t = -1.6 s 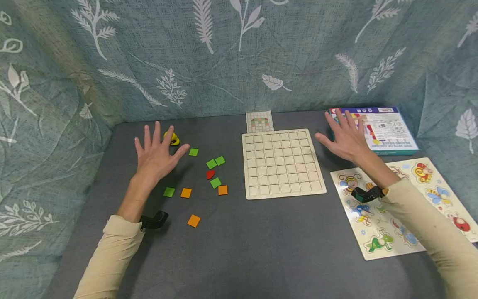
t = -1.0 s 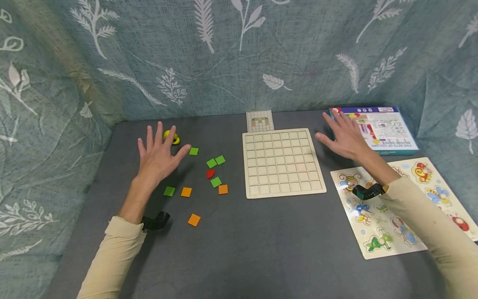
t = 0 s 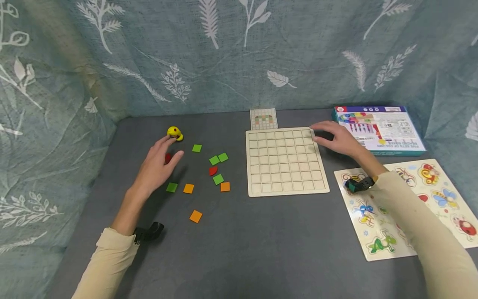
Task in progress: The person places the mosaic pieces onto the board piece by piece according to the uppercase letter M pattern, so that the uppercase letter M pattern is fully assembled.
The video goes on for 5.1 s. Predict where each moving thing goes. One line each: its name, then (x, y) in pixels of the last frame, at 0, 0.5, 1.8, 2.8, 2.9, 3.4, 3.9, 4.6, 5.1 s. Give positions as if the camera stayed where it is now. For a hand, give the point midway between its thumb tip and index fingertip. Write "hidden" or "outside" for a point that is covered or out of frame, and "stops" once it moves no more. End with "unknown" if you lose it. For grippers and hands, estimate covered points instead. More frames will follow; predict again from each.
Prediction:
red quarter-circle mosaic piece: (213, 171) (213, 171) (213, 171) (213, 171) (213, 171) (214, 174) (214, 175) (211, 176) (222, 169)
left hand: (171, 146) (174, 152) (179, 165) (207, 172) (206, 172) (207, 174) (207, 177) (205, 178) (217, 171)
right hand: (300, 135) (298, 145) stops

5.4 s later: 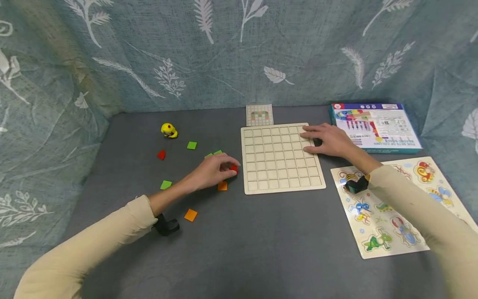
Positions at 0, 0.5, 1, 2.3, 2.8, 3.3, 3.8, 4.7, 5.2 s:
red quarter-circle mosaic piece: (234, 169) (257, 147) stops
left hand: (229, 169) (249, 147) (254, 148) (218, 184) (217, 182) (180, 180) (159, 184) (162, 187) (162, 187)

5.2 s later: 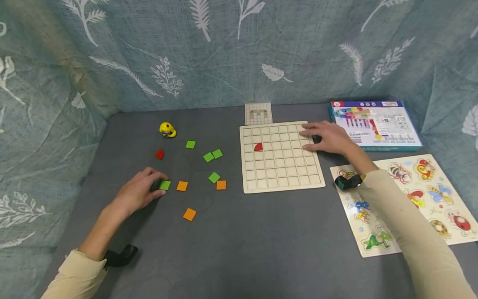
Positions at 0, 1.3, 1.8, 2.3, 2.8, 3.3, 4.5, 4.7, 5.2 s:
green square mosaic piece: (165, 185) (165, 185) (165, 185) (183, 178) (246, 156) (268, 143) stops
left hand: (160, 187) (161, 186) (162, 186) (180, 179) (240, 158) (263, 147) (252, 151) (254, 152) (255, 155)

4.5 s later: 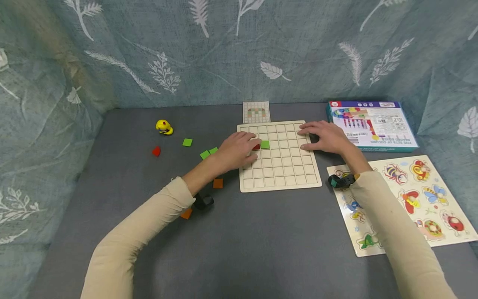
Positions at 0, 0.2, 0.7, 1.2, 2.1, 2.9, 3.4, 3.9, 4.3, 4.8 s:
orange square mosaic piece: (218, 184) (218, 184) (218, 184) (218, 184) (218, 184) (218, 184) (218, 184) (221, 177) (250, 154) (277, 145)
left hand: (250, 150) (251, 150) (252, 154) (193, 154) (197, 177) (206, 178) (213, 185) (218, 179) (244, 160) (271, 149)

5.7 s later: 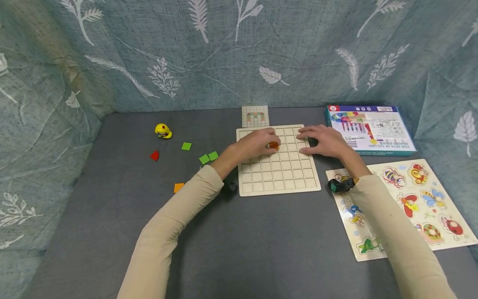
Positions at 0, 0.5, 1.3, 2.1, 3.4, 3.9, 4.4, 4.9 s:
green square mosaic piece: (210, 180) (210, 180) (210, 180) (210, 180) (210, 180) (209, 181) (223, 173) (282, 146)
left hand: (268, 151) (265, 151) (257, 167) (182, 203) (198, 189) (204, 182) (219, 175) (274, 149)

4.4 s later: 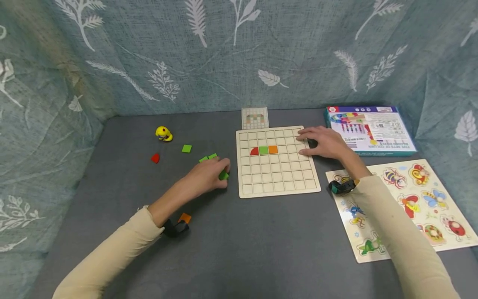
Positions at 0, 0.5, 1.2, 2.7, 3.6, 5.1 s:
green square mosaic piece: (223, 175) (281, 148) stops
left hand: (219, 177) (273, 150) (275, 151) (273, 155) (204, 158) (151, 165)

